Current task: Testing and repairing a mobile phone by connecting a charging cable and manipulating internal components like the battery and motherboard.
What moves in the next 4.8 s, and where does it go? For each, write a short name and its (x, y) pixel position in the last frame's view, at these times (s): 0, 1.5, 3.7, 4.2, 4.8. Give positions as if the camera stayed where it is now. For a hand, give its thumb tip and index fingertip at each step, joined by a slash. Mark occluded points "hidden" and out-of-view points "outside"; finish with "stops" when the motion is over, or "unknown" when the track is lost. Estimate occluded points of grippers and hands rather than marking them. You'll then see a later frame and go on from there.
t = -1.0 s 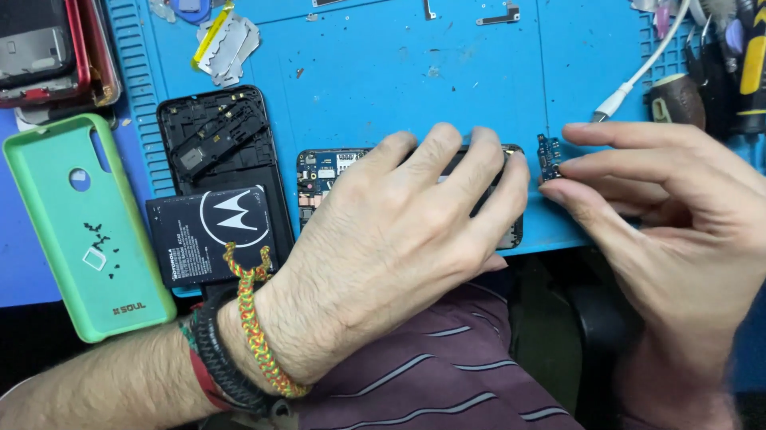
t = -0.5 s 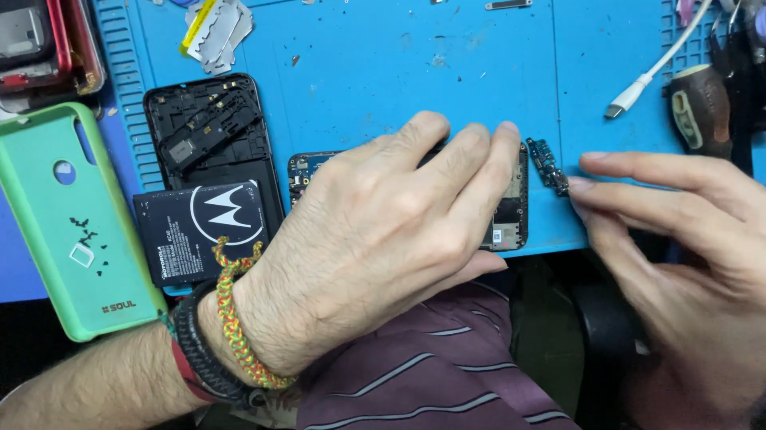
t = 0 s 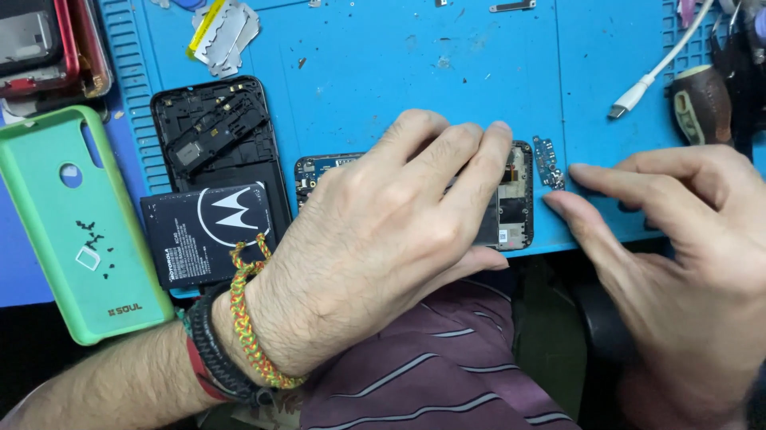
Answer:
small blue circuit board: (547, 162) (530, 166) (581, 147) (581, 147) (535, 162)
black plastic inner cover piece: (218, 133) (218, 133) (218, 133) (205, 121) (195, 117)
left hand: (494, 277)/(495, 125) (484, 263)/(478, 122) (427, 221)/(415, 167) (188, 145)/(114, 131) (185, 152)/(119, 131)
right hand: (555, 186)/(587, 159) (543, 207)/(540, 123) (593, 179)/(577, 137) (594, 161)/(602, 110) (570, 163)/(588, 115)

